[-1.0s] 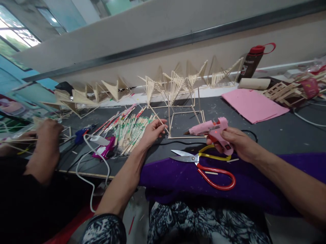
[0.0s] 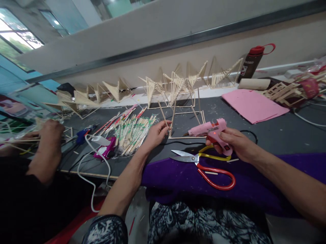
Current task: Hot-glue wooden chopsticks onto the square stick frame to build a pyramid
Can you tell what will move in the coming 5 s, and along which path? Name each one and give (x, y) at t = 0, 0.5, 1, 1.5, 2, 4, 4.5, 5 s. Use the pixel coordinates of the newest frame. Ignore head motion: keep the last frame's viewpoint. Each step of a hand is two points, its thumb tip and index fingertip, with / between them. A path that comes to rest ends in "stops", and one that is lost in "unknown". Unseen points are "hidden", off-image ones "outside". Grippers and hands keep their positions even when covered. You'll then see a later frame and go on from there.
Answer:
pink hot glue gun: (212, 131) (212, 131) (211, 132) (212, 134) (211, 136) (199, 138) (217, 131) (271, 91)
wooden chopstick: (164, 118) (162, 119) (156, 121) (155, 120) (165, 115) (181, 124) stops
left hand: (170, 127)/(172, 125) (168, 129)/(171, 127) (165, 127)/(165, 125) (163, 123)/(163, 123) (169, 127)/(169, 123) unknown
right hand: (217, 134)/(208, 141) (216, 134)/(209, 144) (215, 135)/(208, 144) (214, 137)/(208, 146) (215, 140)/(208, 144) (206, 146)/(201, 147) (221, 139)/(214, 141) (278, 86)/(267, 87)

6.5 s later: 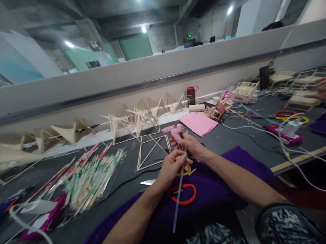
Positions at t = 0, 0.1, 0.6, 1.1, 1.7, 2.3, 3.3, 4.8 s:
pink hot glue gun: (176, 132) (177, 131) (172, 137) (164, 146) (168, 146) (165, 147) (167, 145) (172, 146)
long translucent glue stick: (181, 182) (188, 180) (190, 189) (193, 181) (209, 178) (215, 157) (208, 140) (213, 139)
left hand: (187, 153)/(186, 156) (184, 152)/(184, 159) (183, 153)/(178, 146) (180, 152)/(178, 151) (181, 153)/(179, 151) (181, 155)/(180, 150) (181, 155)/(180, 150) (179, 157)/(179, 159)
right hand: (176, 142)/(173, 137) (178, 142)/(173, 138) (176, 148)/(168, 142) (180, 142)/(172, 134) (178, 142)/(175, 141) (195, 118)/(197, 123) (182, 139)/(178, 139) (183, 143)/(182, 146)

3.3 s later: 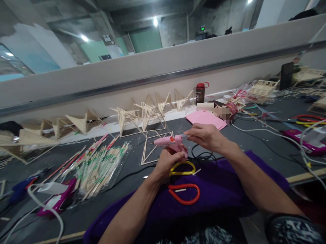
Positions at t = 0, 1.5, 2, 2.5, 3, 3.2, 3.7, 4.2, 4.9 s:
pink hot glue gun: (172, 142) (177, 144) (176, 143) (175, 143) (174, 143) (174, 142) (175, 142) (174, 142) (187, 143)
long translucent glue stick: (216, 141) (221, 140) (215, 140) (218, 138) (215, 137) (214, 136) (211, 138) (214, 137) (224, 153)
left hand: (186, 154)/(185, 148) (183, 156)/(183, 157) (184, 155)/(184, 156) (184, 155)/(185, 158) (184, 155)/(185, 157) (184, 154)/(184, 157) (185, 155)/(185, 159) (184, 155)/(183, 159) (192, 163)/(194, 156)
right hand: (189, 138)/(184, 137) (189, 141)/(188, 144) (190, 143)/(188, 139) (191, 140)/(191, 141) (189, 139)/(190, 140) (189, 138)/(188, 138) (188, 139)/(187, 141) (188, 139)/(187, 137) (187, 154)/(183, 152)

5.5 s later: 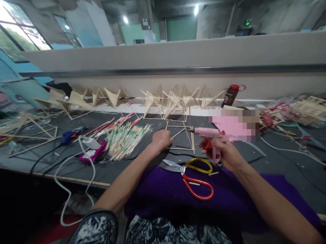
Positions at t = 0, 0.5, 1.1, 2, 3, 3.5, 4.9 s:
pink hot glue gun: (212, 136) (209, 133) (184, 143) (182, 143) (183, 141) (183, 141) (176, 146)
wooden chopstick: (177, 134) (176, 128) (151, 124) (146, 125) stops
long translucent glue stick: (249, 143) (248, 141) (237, 154) (226, 152) stops
left hand: (171, 139)/(169, 138) (168, 137)/(169, 136) (158, 131)/(158, 132) (154, 128)/(154, 128) (155, 130)/(155, 129) (154, 130)/(154, 129) (152, 130)/(153, 128)
right hand: (211, 140)/(204, 141) (209, 138)/(202, 142) (180, 152)/(180, 157) (176, 150)/(178, 156) (178, 148)/(184, 160) (179, 148)/(185, 161) (172, 154)/(171, 156)

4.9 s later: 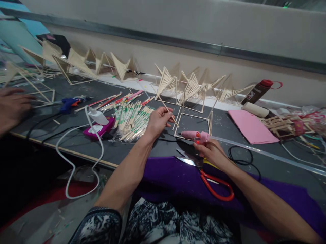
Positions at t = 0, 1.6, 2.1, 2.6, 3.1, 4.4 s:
wooden chopstick: (166, 108) (170, 107) (175, 109) (178, 112) stops
long translucent glue stick: (267, 155) (255, 160) (257, 163) (257, 163) (258, 164) (261, 170)
left hand: (172, 114)/(172, 112) (173, 120)/(177, 118) (176, 122)/(179, 121) (177, 123)/(180, 123) (177, 124)/(180, 124) (176, 128)/(180, 128)
right hand: (194, 145)/(189, 147) (191, 147)/(191, 149) (193, 147)/(192, 147) (193, 146)/(193, 147) (194, 147)/(192, 146) (195, 147)/(189, 140)

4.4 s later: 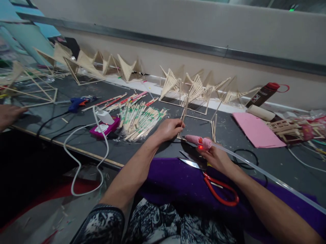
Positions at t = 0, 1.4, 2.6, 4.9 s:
long translucent glue stick: (268, 175) (272, 179) (284, 189) (266, 193)
left hand: (180, 129)/(184, 129) (180, 132)/(181, 134) (180, 133)/(180, 135) (185, 129)/(182, 129)

